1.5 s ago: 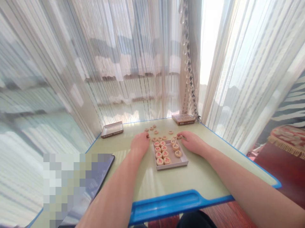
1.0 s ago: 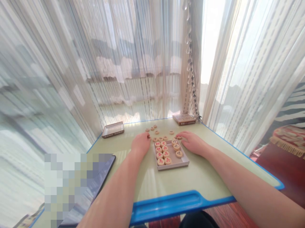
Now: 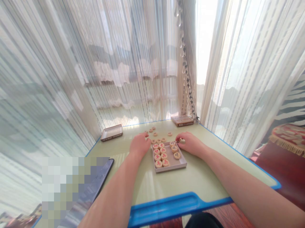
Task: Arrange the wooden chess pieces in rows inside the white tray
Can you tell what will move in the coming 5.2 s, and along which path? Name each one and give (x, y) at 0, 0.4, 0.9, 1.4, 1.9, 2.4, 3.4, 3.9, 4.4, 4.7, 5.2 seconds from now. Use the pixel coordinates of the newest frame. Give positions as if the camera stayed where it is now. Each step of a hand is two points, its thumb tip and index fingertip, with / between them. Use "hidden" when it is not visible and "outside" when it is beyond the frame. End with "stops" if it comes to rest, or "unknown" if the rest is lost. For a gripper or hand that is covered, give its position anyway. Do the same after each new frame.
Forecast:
round wooden chess piece with dark character: (178, 139) (178, 138) (172, 142) (173, 141) (172, 141) (171, 140) stops
left hand: (148, 139)/(148, 136) (149, 138)/(151, 137) (167, 144)/(169, 140) (171, 146)/(174, 142) (171, 143)/(170, 140) (171, 143)/(169, 141) (170, 142)/(168, 141) (171, 142)/(169, 140) (170, 142)/(169, 139) (169, 140)/(169, 139) (172, 141)/(169, 138)
right hand: (178, 143)/(176, 142) (178, 140)/(176, 136) (175, 146)/(172, 140) (173, 144)/(171, 139) (173, 145)/(171, 139) (173, 143)/(172, 140) (173, 143)/(171, 139) (173, 143)/(171, 140) (172, 142)/(172, 141) (173, 142)/(172, 140) (172, 143)/(171, 139)

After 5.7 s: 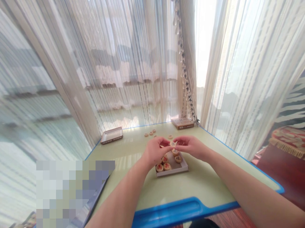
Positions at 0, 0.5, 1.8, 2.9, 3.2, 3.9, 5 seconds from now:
round wooden chess piece with dark character: (173, 143) (174, 144) (174, 153) stops
left hand: (174, 147)/(171, 145) (174, 147)/(172, 146) (168, 153)/(174, 156) (164, 145)/(168, 145) (157, 140)/(161, 141) stops
right hand: (175, 147)/(173, 143) (175, 150)/(174, 145) (182, 161)/(181, 156) (182, 161)/(179, 159) (176, 157)/(170, 153) (181, 159)/(176, 158) (172, 157)/(169, 155)

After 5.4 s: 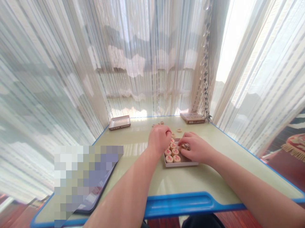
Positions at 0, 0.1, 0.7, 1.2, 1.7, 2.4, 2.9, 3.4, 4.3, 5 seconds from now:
round wooden chess piece with dark character: (183, 147) (184, 147) (183, 149) (184, 147) (185, 136) (183, 139) (185, 141) (185, 143) (185, 146) (185, 145)
left hand: (166, 131)/(170, 135) (166, 132)/(170, 135) (166, 132)/(170, 135) (165, 131)/(170, 134) (183, 135)/(183, 138) (182, 137)/(181, 138) (171, 129)/(171, 134) (180, 143)/(184, 143) (181, 146)/(187, 146) (171, 137)/(178, 138)
right hand: (182, 149)/(179, 148) (183, 150)/(179, 148) (183, 152)/(179, 149) (184, 150)/(180, 147) (184, 138)/(184, 134) (185, 142)/(182, 136) (189, 143)/(190, 141) (187, 146)/(187, 143) (189, 145)/(187, 145) (190, 141)/(187, 142)

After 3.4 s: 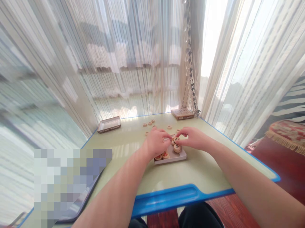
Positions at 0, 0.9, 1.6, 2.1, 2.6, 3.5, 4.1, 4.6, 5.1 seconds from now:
left hand: (169, 139)/(173, 140) (170, 142)/(176, 142) (160, 134)/(168, 135) (148, 129)/(154, 126) (150, 132)/(156, 129) (156, 127)/(158, 135) (153, 125)/(156, 126) (144, 122)/(148, 126) (139, 132)/(140, 132)
right hand: (176, 142)/(177, 139) (177, 141)/(176, 141) (178, 137)/(177, 138) (179, 129)/(175, 129) (182, 133)/(176, 131) stops

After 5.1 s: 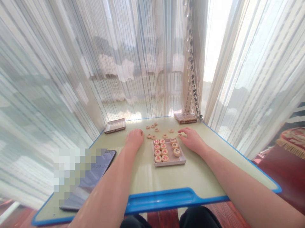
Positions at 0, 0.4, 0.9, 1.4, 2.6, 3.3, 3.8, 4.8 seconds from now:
round wooden chess piece with dark character: (142, 133) (156, 130) (169, 135) (170, 136) (172, 157) (173, 157) (172, 157) (175, 158)
left hand: (142, 134)/(142, 135) (157, 128)/(158, 127) (171, 138)/(173, 133) (171, 138)/(175, 134) (157, 127)/(158, 130) stops
right hand: (182, 136)/(178, 133) (180, 135)/(177, 127) (172, 138)/(169, 135) (173, 139)/(171, 137) (172, 159)/(173, 157) (178, 155)/(172, 159) (173, 159)/(171, 159) (181, 153)/(172, 161)

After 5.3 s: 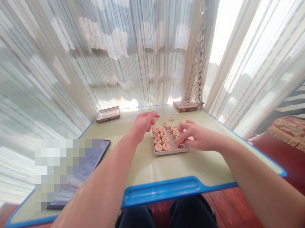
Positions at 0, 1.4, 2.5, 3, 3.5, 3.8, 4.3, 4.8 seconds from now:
left hand: (158, 114)/(159, 118) (157, 114)/(159, 119) (157, 115)/(158, 119) (158, 115)/(159, 119) (147, 120)/(149, 117) (146, 124)/(149, 117) (143, 125)/(149, 118) (143, 125)/(148, 120)
right hand: (186, 141)/(177, 149) (192, 141)/(184, 150) (182, 141)/(177, 142) (180, 140)/(178, 140) (181, 130)/(179, 130) (181, 120)/(176, 119) (178, 122)/(174, 117) (177, 120)/(170, 119)

